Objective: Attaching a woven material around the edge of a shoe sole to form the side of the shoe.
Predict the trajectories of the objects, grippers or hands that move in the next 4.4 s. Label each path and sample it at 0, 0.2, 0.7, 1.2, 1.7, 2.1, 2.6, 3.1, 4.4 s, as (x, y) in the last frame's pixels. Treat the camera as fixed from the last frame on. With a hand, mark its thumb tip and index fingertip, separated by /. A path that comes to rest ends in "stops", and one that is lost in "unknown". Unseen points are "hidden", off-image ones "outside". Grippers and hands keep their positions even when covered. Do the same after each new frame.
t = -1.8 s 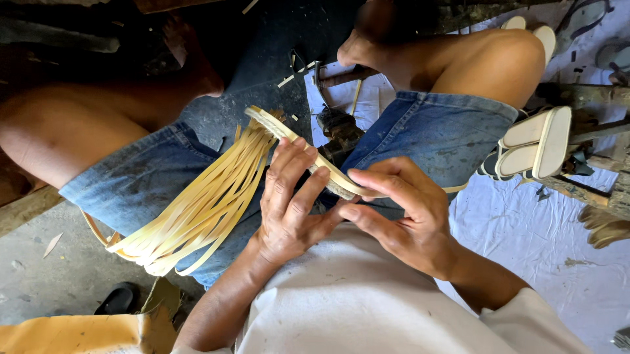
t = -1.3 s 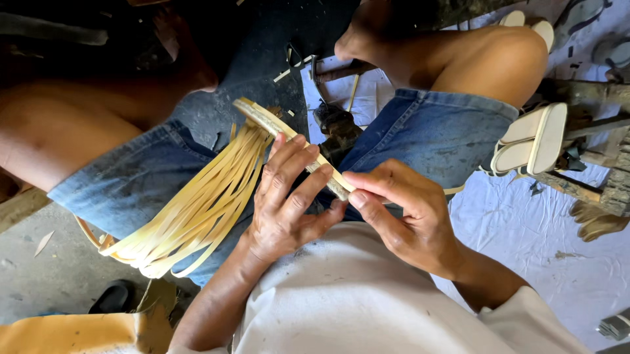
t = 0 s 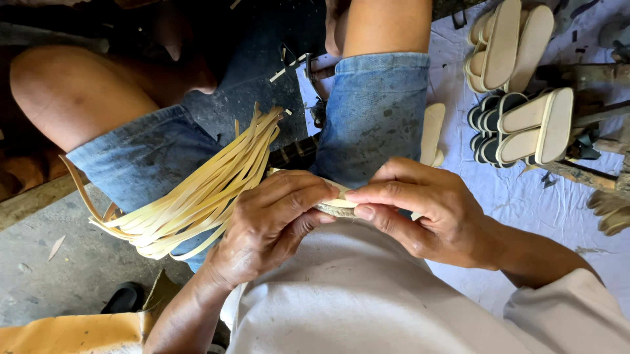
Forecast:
cream shoe sole with woven edge: (330, 197) (323, 191) (319, 188) (304, 161) (287, 148) (274, 147) (308, 173) (318, 193) (281, 193)
long cream edging strip: (342, 204) (334, 201) (327, 193) (312, 162) (305, 155) (289, 152) (318, 166) (322, 188) (285, 202)
left hand: (331, 218)/(334, 191) (321, 213)/(325, 188) (308, 206)/(313, 178) (331, 198)/(291, 155) (310, 176)/(278, 137) (301, 176)/(263, 125) (310, 188)/(298, 147) (298, 206)/(305, 186) (280, 226)/(274, 202)
right hand: (364, 212)/(348, 193) (359, 209)/(340, 194) (346, 229)/(336, 189) (314, 191)/(317, 157) (321, 168)/(307, 146) (302, 166)/(288, 144) (334, 184)/(315, 159) (347, 200)/(318, 179) (306, 213)/(287, 191)

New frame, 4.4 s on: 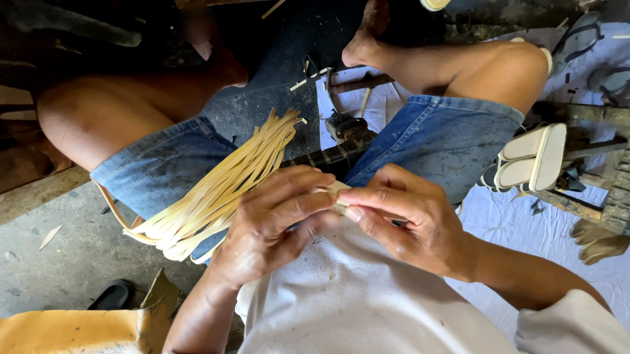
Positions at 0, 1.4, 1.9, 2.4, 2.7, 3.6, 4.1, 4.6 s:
cream shoe sole with woven edge: (337, 194) (292, 165) (282, 164) (282, 168) (288, 168) (286, 165) (291, 165) (294, 166)
long cream edging strip: (340, 202) (294, 170) (285, 172) (288, 178) (300, 178) (290, 180) (296, 176) (299, 176)
left hand: (335, 223)/(332, 201) (291, 186)/(284, 166) (278, 191)/(273, 163) (279, 196)/(274, 173) (290, 195)/(282, 177) (287, 196)/(280, 181) (279, 194)/(286, 183) (292, 193)/(286, 180)
right hand: (356, 214)/(341, 192) (306, 188)/(282, 164) (311, 178)/(286, 162) (306, 186)/(279, 169) (317, 181)/(293, 164) (306, 183)/(284, 176) (320, 176)/(299, 173) (320, 178)/(303, 169)

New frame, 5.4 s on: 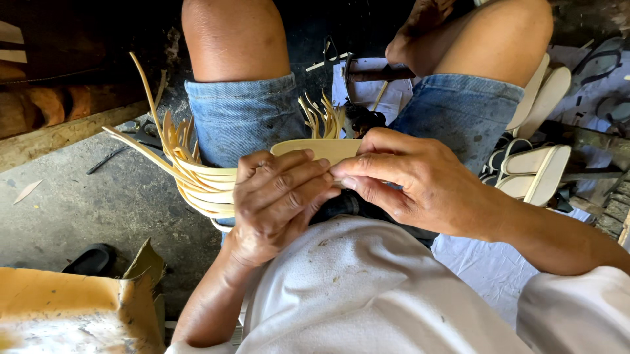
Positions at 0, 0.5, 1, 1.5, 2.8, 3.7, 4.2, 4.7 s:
cream shoe sole with woven edge: (332, 155) (337, 156) (336, 164) (352, 162) (344, 158) (354, 154) (365, 156) (364, 155)
long cream edging strip: (335, 178) (340, 172) (382, 178) (358, 178) (347, 172) (362, 169) (374, 166) (370, 167)
left hand: (337, 191)/(332, 178) (335, 189)/(329, 177) (325, 198)/(318, 168) (348, 196)/(339, 170) (346, 188)/(344, 176) (352, 177)/(353, 175) (365, 179)/(361, 178) (363, 180)/(361, 177)
right hand: (353, 180)/(334, 173) (363, 175)/(344, 168) (359, 182)/(343, 174) (376, 187)/(364, 171) (374, 169)/(353, 171) (382, 167)/(364, 163) (394, 166)/(379, 162) (392, 167)/(376, 164)

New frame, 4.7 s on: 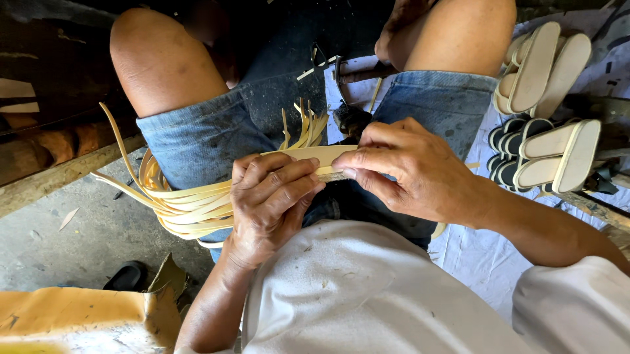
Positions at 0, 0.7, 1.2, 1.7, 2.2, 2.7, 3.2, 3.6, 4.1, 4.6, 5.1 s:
cream shoe sole with woven edge: (321, 159) (324, 157) (330, 157) (308, 162) (297, 159) (298, 148) (309, 149) (333, 149) (334, 141) stops
long cream edging strip: (329, 170) (342, 165) (340, 166) (370, 157) (351, 170) (336, 145) (339, 146) (349, 152) (354, 153) (349, 148) (348, 150)
left hand: (320, 184)/(317, 181) (318, 174)/(330, 175) (328, 173)/(329, 174) (275, 175)/(273, 166) (286, 220)/(287, 210) (284, 171)/(278, 171) (283, 182)/(282, 163) (325, 174)/(330, 165) (333, 166)/(339, 164) (335, 161)/(340, 158) (336, 162)/(341, 159)
right hand: (355, 167)/(337, 166) (361, 163)/(348, 159) (364, 167)/(347, 160) (361, 165)/(337, 162) (334, 170)/(336, 147) (341, 150)/(342, 124) (355, 154)/(349, 131) (348, 169)/(359, 137) (372, 151)/(355, 145) stops

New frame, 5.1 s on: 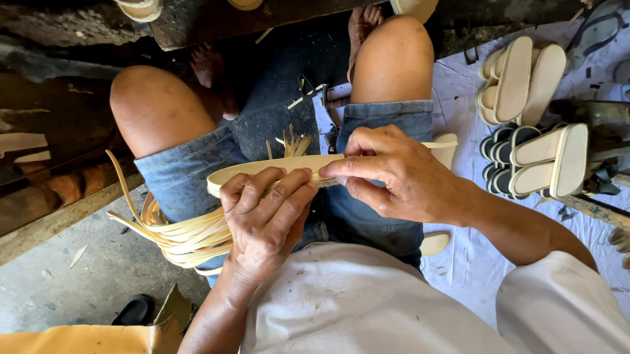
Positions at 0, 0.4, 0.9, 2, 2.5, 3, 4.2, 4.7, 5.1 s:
cream shoe sole with woven edge: (305, 167) (307, 166) (307, 167) (313, 168) (307, 173) (308, 172) (255, 177) (251, 182) (252, 184)
long cream edging strip: (321, 177) (321, 174) (331, 174) (345, 176) (358, 176) (343, 167) (323, 204) (318, 209) (317, 212)
left hand: (309, 189)/(314, 185) (308, 185)/(313, 182) (318, 189)/(323, 182) (326, 187)/(337, 183) (334, 184)/(336, 182) (313, 185)/(317, 181) (308, 236)/(305, 232) (311, 220)/(311, 224) (309, 226)/(310, 228)
right hand: (347, 175)/(324, 174) (349, 171)/(324, 171) (351, 171)/(338, 169) (364, 174)/(352, 173) (358, 177)/(345, 175) (360, 170)/(350, 168) (328, 224)/(337, 186) (333, 223)/(320, 203) (332, 226)/(318, 209)

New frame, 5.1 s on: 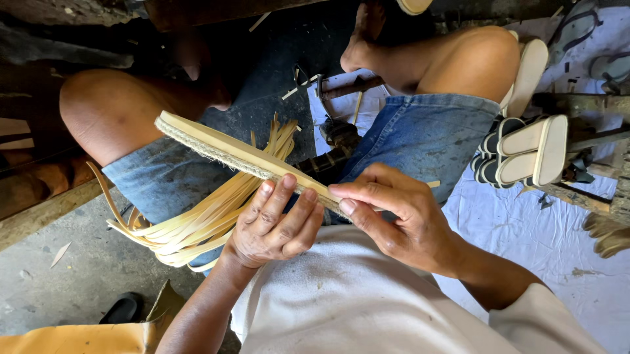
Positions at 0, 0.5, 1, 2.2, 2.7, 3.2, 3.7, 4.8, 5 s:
cream shoe sole with woven edge: (262, 165) (279, 184) (294, 190) (315, 154) (321, 156) (329, 185) (335, 184) (341, 181) (341, 181)
long cream edging strip: (328, 193) (339, 189) (351, 197) (370, 192) (367, 187) (365, 200) (373, 201) stops
left hand: (317, 208)/(319, 209) (329, 204)/(331, 202) (347, 198)/(345, 190) (358, 208)/(362, 203) (360, 204)/(359, 198) (366, 227)/(365, 191) (358, 213)/(365, 206) (365, 208)/(367, 198) (355, 205)/(373, 200)
right hand: (345, 204)/(330, 188) (355, 208)/(346, 187) (354, 206)/(351, 190) (390, 206)/(377, 186) (375, 218)/(375, 186) (373, 220)/(371, 196) (392, 214)/(380, 196) (398, 207)/(385, 192) (395, 211)/(382, 196)

